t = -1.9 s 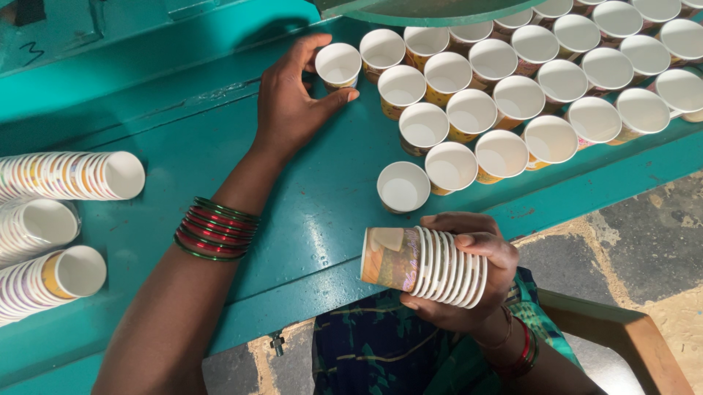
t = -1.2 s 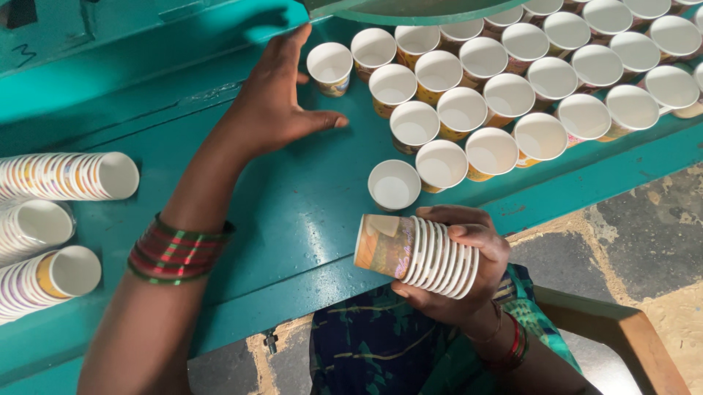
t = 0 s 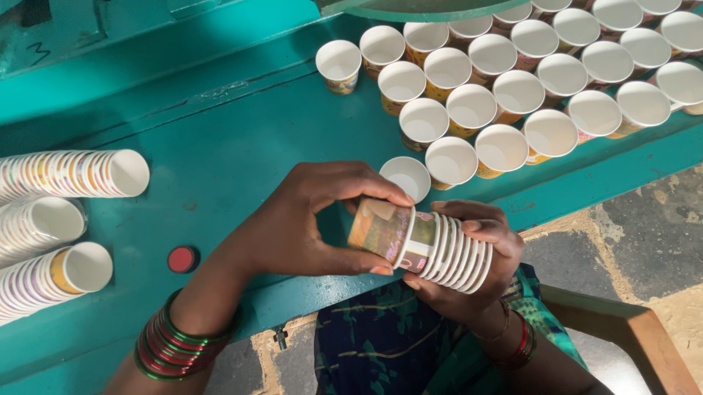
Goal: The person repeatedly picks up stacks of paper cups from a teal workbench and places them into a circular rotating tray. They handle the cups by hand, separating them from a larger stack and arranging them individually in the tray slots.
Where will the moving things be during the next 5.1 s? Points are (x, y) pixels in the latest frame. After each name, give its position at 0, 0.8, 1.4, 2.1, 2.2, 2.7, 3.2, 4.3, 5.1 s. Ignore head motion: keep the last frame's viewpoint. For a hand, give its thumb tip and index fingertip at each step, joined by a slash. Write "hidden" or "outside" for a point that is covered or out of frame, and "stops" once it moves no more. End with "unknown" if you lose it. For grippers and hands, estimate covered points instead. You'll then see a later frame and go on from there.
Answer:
orange and purple printed paper cup: (381, 232) (322, 131) (339, 113) (355, 109) (354, 104) (360, 104) stops
olive and pink printed paper cup: (418, 242) (404, 246) (405, 248) (403, 252) (402, 252) (403, 251) (404, 248) (403, 245) (391, 237)
left hand: (386, 275)/(409, 202) (334, 164)/(331, 97) (357, 141)/(335, 76) (355, 139)/(329, 97) (356, 132)/(329, 96) (359, 133)/(335, 102) (356, 129)/(334, 101) (343, 130)/(315, 101) (395, 282)/(423, 205)

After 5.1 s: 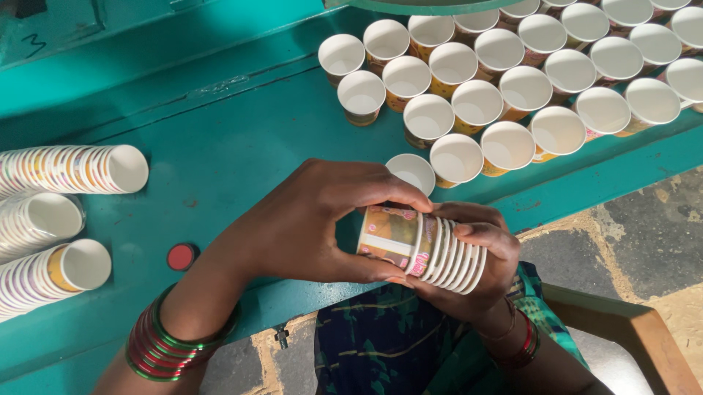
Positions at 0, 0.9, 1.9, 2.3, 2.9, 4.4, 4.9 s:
short stack of nested paper cups: (447, 253) (430, 271) (431, 273) (431, 272) (431, 272) (413, 285) (404, 285)
olive and pink printed paper cup: (391, 237) (364, 148) (372, 141) (380, 140) stops
left hand: (395, 283)/(425, 206) (358, 179)/(351, 136) (363, 171)/(358, 135) (363, 168)/(364, 130) (363, 163)/(368, 118) (364, 172)/(345, 154) (367, 170)/(346, 157)
right hand: (398, 274)/(461, 228) (399, 301)/(455, 248) (401, 305)/(456, 249) (401, 303)/(457, 249) (402, 303)/(456, 249) (394, 317)/(434, 262) (386, 320)/(420, 265)

